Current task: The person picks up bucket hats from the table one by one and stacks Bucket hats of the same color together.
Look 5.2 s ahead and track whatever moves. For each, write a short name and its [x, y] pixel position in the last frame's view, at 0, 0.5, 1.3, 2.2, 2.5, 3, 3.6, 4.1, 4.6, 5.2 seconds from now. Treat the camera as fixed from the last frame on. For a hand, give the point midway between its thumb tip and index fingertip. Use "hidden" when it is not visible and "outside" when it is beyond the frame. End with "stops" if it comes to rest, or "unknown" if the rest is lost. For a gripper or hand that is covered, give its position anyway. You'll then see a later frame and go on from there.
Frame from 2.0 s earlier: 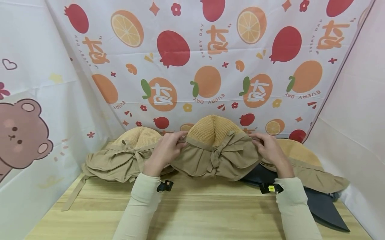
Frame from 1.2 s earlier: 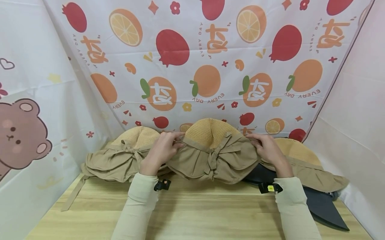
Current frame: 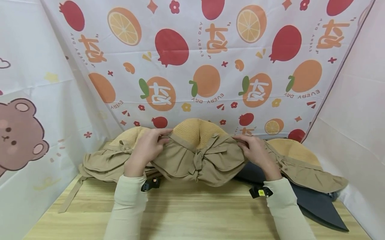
khaki bucket hat with straw crown: [199, 151] [193, 153] [182, 154] [162, 153] [156, 151] [145, 146] [134, 140] [127, 138] [125, 141] [127, 145]
left hand: [161, 135] [157, 136] [141, 137] [117, 137] [108, 136] [96, 131] [85, 125] [78, 120] [77, 123] [81, 130]
right hand: [226, 141] [218, 143] [210, 143] [194, 145] [190, 143] [181, 137] [174, 134] [169, 130] [166, 132] [165, 136]

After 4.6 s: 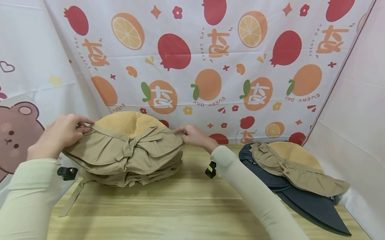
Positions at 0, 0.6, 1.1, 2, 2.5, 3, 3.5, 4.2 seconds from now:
khaki bucket hat with straw crown: [127, 143] [129, 148] [131, 148] [132, 150] [134, 151] [136, 152] stops
left hand: [79, 125] [83, 133] [82, 137] [86, 140] [118, 133] [122, 136] [123, 139] [124, 141]
right hand: [168, 134] [166, 139] [164, 139] [162, 141] [150, 143] [147, 149] [149, 152] [150, 155]

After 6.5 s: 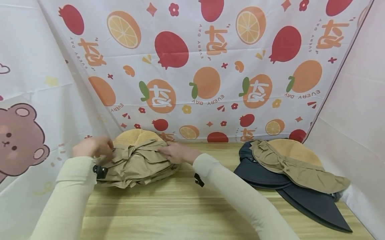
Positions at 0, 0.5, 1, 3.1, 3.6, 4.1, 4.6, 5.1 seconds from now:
khaki bucket hat with straw crown: [297, 165] [297, 165] [297, 165] [292, 162] [292, 164] [289, 163] [285, 160] [280, 159]
right hand: [150, 153] [203, 145] [271, 147] [313, 173] [311, 168] [302, 161] [296, 157] [292, 152]

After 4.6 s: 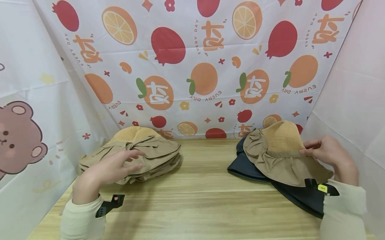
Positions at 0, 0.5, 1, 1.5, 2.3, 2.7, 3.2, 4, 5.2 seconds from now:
khaki bucket hat with straw crown: [282, 154] [277, 152] [268, 154] [246, 160] [222, 173] [217, 175] [207, 171] [198, 171] [193, 168]
left hand: [134, 162] [134, 163] [136, 163] [139, 165] [154, 170] [168, 173] [164, 174] [155, 168] [147, 165]
right hand: [292, 152] [288, 147] [283, 145] [261, 146] [239, 156] [233, 157] [231, 156] [222, 158] [231, 161]

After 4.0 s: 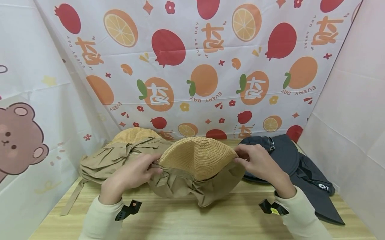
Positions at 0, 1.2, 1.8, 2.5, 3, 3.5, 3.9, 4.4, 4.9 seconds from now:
khaki bucket hat with straw crown: [198, 171] [193, 169] [189, 167] [184, 164] [182, 164] [178, 163] [171, 161] [163, 160] [160, 159]
left hand: [155, 168] [147, 166] [141, 165] [135, 159] [134, 159] [127, 160] [121, 157] [114, 155] [109, 156]
right hand: [222, 159] [231, 161] [229, 161] [225, 158] [223, 158] [217, 155] [213, 153] [206, 153] [202, 150]

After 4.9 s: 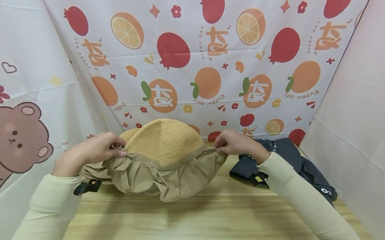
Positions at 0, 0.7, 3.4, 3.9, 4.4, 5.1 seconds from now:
khaki bucket hat with straw crown: [164, 160] [152, 153] [133, 146] [134, 145] [135, 146] [139, 146]
left hand: [113, 156] [102, 147] unknown
right hand: [205, 152] [194, 146] [168, 138] [167, 139] [165, 142] [145, 155]

